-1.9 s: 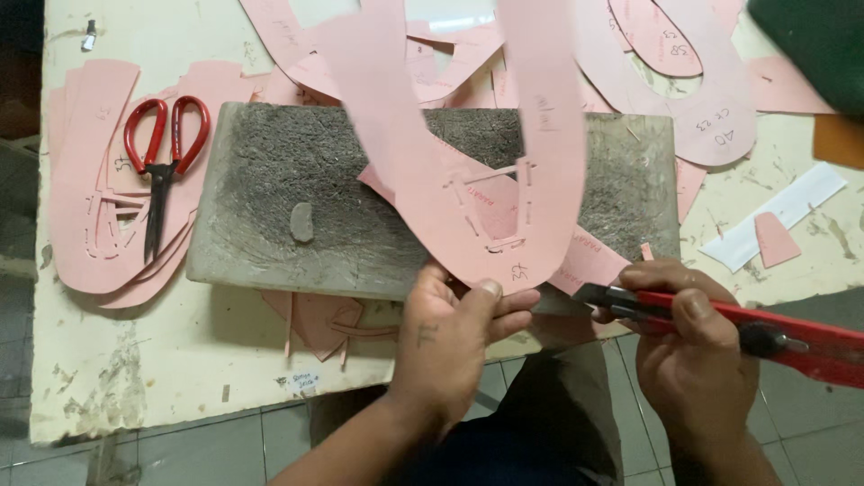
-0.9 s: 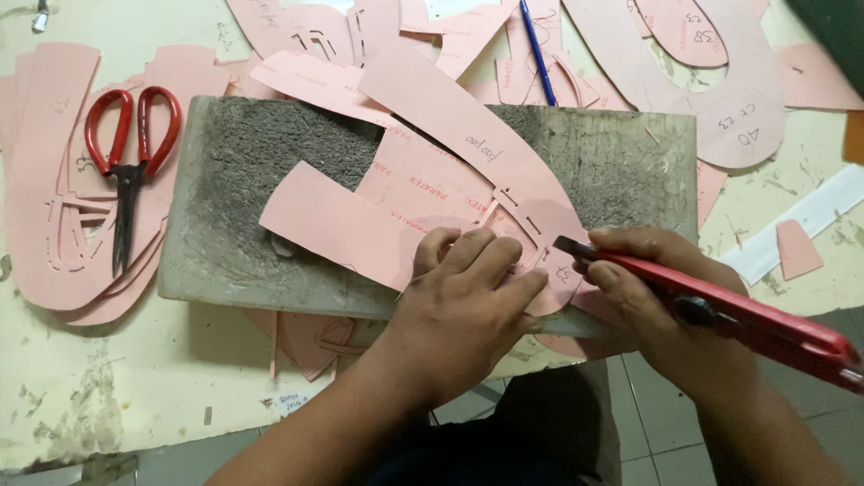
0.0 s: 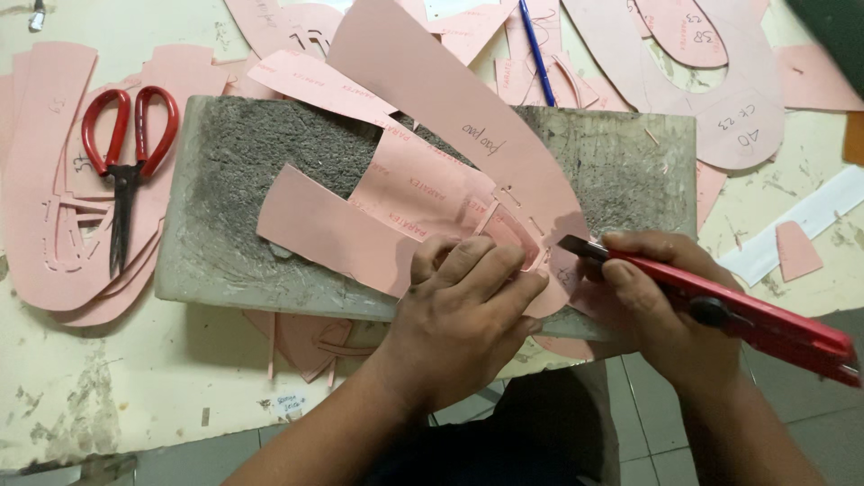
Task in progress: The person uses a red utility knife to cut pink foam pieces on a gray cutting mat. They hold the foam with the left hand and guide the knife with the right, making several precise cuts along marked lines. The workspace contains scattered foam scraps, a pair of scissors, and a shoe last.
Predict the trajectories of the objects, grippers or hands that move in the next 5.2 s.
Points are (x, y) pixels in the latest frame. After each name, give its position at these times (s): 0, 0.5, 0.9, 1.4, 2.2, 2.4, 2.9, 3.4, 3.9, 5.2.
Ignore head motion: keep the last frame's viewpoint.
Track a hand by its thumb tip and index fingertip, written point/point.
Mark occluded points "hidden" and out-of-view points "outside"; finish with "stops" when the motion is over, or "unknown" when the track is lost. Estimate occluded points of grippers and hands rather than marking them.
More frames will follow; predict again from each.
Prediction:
red utility knife: (715, 308) (687, 299) (698, 297) (688, 298) (653, 331) (649, 333) (651, 332) (652, 334) (643, 341) (687, 312)
pink U-shaped shoe pattern piece: (520, 173) (513, 180) (507, 195) (501, 186) (502, 187) (499, 187) (490, 192) (478, 200) stops
left hand: (529, 325)/(541, 279) (537, 331)/(536, 268) (550, 341)/(542, 282) (536, 330)/(531, 268) (534, 332)/(530, 271) (537, 325)/(533, 268) (551, 326)/(535, 279) (559, 318)/(534, 270) (564, 324)/(538, 274) (567, 319)/(538, 265)
right hand: (620, 269)/(618, 241) (595, 268)/(590, 241) (607, 265)/(602, 243) (593, 267)/(590, 241) (566, 279)/(571, 255) (570, 276)/(576, 256) (569, 275)/(575, 253) (572, 273)/(580, 252) (570, 276)/(577, 257) (601, 270)/(599, 251)

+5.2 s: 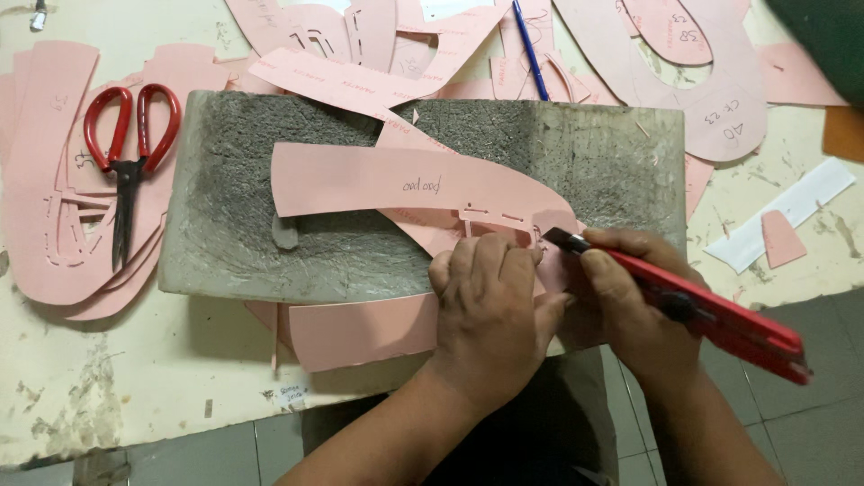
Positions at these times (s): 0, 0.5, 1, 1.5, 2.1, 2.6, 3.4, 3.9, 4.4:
red utility knife: (679, 297) (726, 296) (757, 297) (725, 300) (724, 309) (678, 291) (646, 279) (661, 275) (688, 272)
pink U-shaped shoe pattern piece: (473, 189) (550, 164) (700, 138) (637, 140) (591, 130) (582, 130) (573, 128) (570, 122) (589, 147)
left hand: (564, 307)/(535, 255) (547, 306)/(554, 257) (536, 253)/(450, 188) (554, 244)/(567, 220) (503, 212)/(501, 207) (498, 206)/(490, 195) (495, 211)/(488, 206) (492, 211)/(489, 205) (489, 216)/(477, 200)
right hand: (596, 259)/(594, 241) (667, 240)/(645, 207) (672, 236)/(664, 241) (610, 241)/(599, 254) (674, 247)/(659, 239) (601, 246)/(612, 215) (587, 239)/(589, 216) (628, 238)/(615, 218) (650, 242)/(632, 236)

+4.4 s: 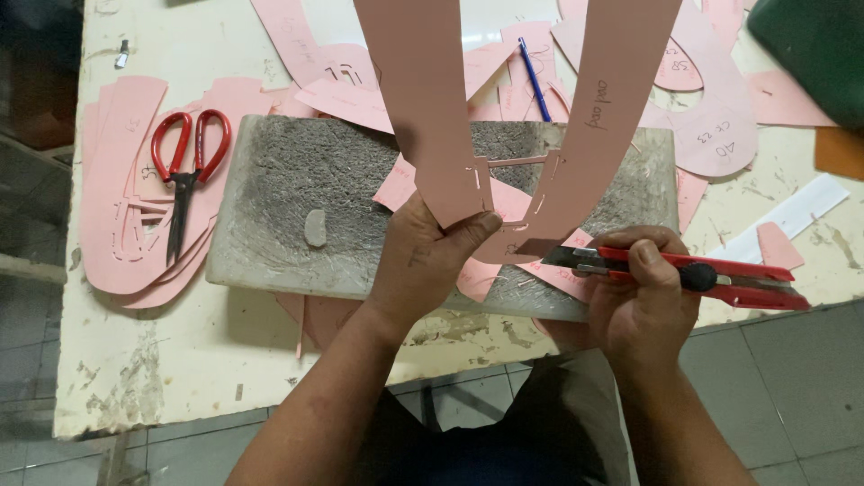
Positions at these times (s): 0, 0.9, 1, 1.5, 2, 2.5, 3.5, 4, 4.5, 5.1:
red utility knife: (682, 274) (675, 276) (675, 277) (703, 242) (669, 282) (662, 288) (667, 279) (664, 289) (732, 269) (686, 286)
pink U-shaped shoe pattern piece: (583, 158) (527, 205) (533, 208) (529, 203) (526, 195) (523, 195) (528, 196) (526, 200) (562, 204) (548, 218)
left hand: (495, 219)/(485, 206) (490, 276)/(480, 273) (501, 306)/(494, 328) (519, 331)/(518, 287) (551, 322)/(536, 278) (552, 320)/(534, 279) (548, 328)/(540, 270) (547, 328)/(539, 272) (524, 319)/(546, 279) (547, 359)/(552, 303)
right hand: (646, 247)/(629, 241) (662, 253)/(633, 224) (666, 249)/(634, 220) (719, 207)/(653, 194) (592, 258)/(594, 238) (585, 262)/(587, 245) (590, 250)/(586, 245) (589, 260)/(589, 250) (719, 244)/(685, 225) (616, 256)/(619, 238)

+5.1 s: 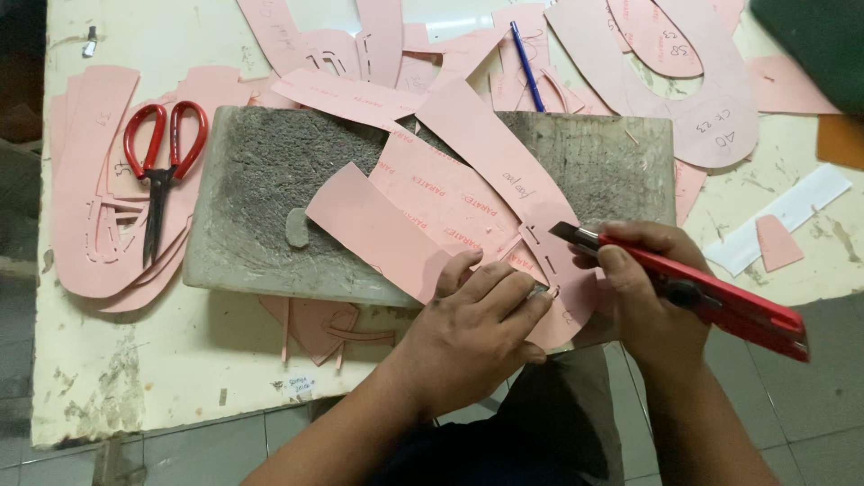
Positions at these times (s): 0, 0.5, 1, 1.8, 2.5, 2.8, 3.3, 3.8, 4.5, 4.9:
red utility knife: (686, 283) (651, 271) (646, 280) (642, 287) (640, 293) (667, 274) (729, 263) (693, 279) (645, 276) (640, 270)
pink U-shaped shoe pattern piece: (543, 213) (543, 208) (541, 209) (543, 209) (536, 205) (532, 205) (562, 218) (547, 226) (538, 216) (537, 212)
left hand: (541, 359)/(547, 302) (545, 363)/(549, 297) (548, 358)/(550, 294) (548, 355)/(541, 301) (539, 346)/(541, 287) (523, 285)/(499, 226) (522, 260)/(529, 229) (509, 257)/(513, 231) (516, 249)/(506, 240) (518, 242)/(508, 238)
right hand: (613, 252)/(616, 233) (580, 246)/(581, 228) (573, 250)/(573, 235) (571, 253)/(573, 238) (569, 257)/(575, 242) (596, 243)/(592, 229) (728, 233)/(680, 207) (614, 243)/(616, 230) (575, 251)/(574, 232) (564, 243)/(564, 222)

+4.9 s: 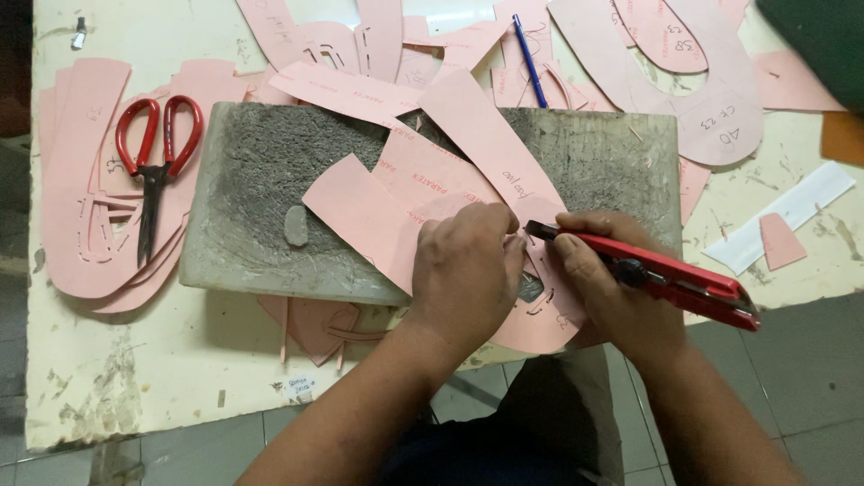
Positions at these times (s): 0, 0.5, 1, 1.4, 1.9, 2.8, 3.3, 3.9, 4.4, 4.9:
red utility knife: (645, 269) (650, 264) (647, 270) (646, 273) (635, 284) (635, 295) (630, 299) (629, 308) (627, 314) (642, 317)
right hand: (568, 241)/(568, 220) (574, 234)/(567, 218) (568, 241)/(565, 223) (570, 241)/(566, 223) (560, 246)/(560, 227) (562, 255)/(566, 232) (559, 259)/(564, 238) (558, 261)/(564, 240) (563, 264)/(568, 247) (573, 273)/(578, 251)

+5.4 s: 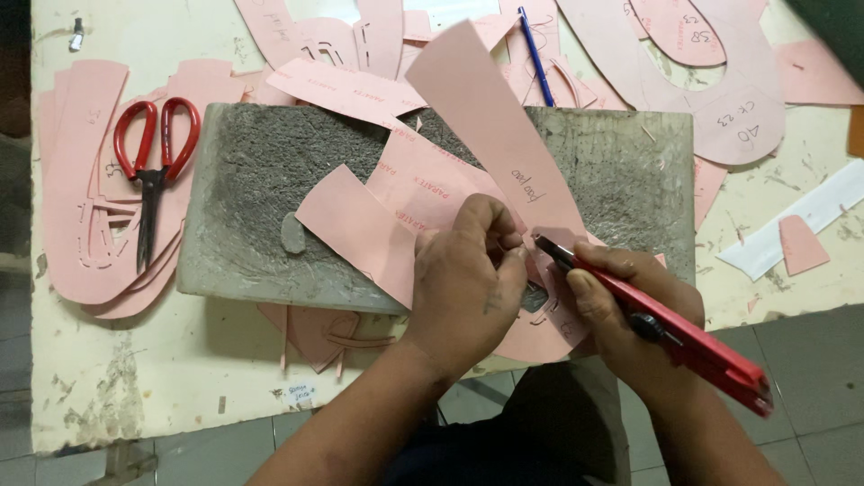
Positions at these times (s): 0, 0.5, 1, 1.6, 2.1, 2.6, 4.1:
red utility knife: (656, 317) (662, 334) (666, 334) (752, 288) (590, 389) (740, 361) (739, 315)
pink U-shaped shoe pattern piece: (551, 216) (553, 217) (557, 227) (608, 251) (564, 270) (553, 218) (564, 199)
left hand: (517, 254)/(510, 231) (517, 253)/(504, 238) (523, 257)/(510, 246) (522, 270)/(543, 252) (574, 354)/(498, 228) (424, 246)/(422, 212) (451, 250)/(449, 224)
right hand: (579, 278)/(585, 252) (593, 286)/(605, 265) (586, 287)/(585, 268) (702, 235)/(685, 220) (575, 298)/(567, 236) (696, 324)/(725, 258) (706, 280)/(685, 254)

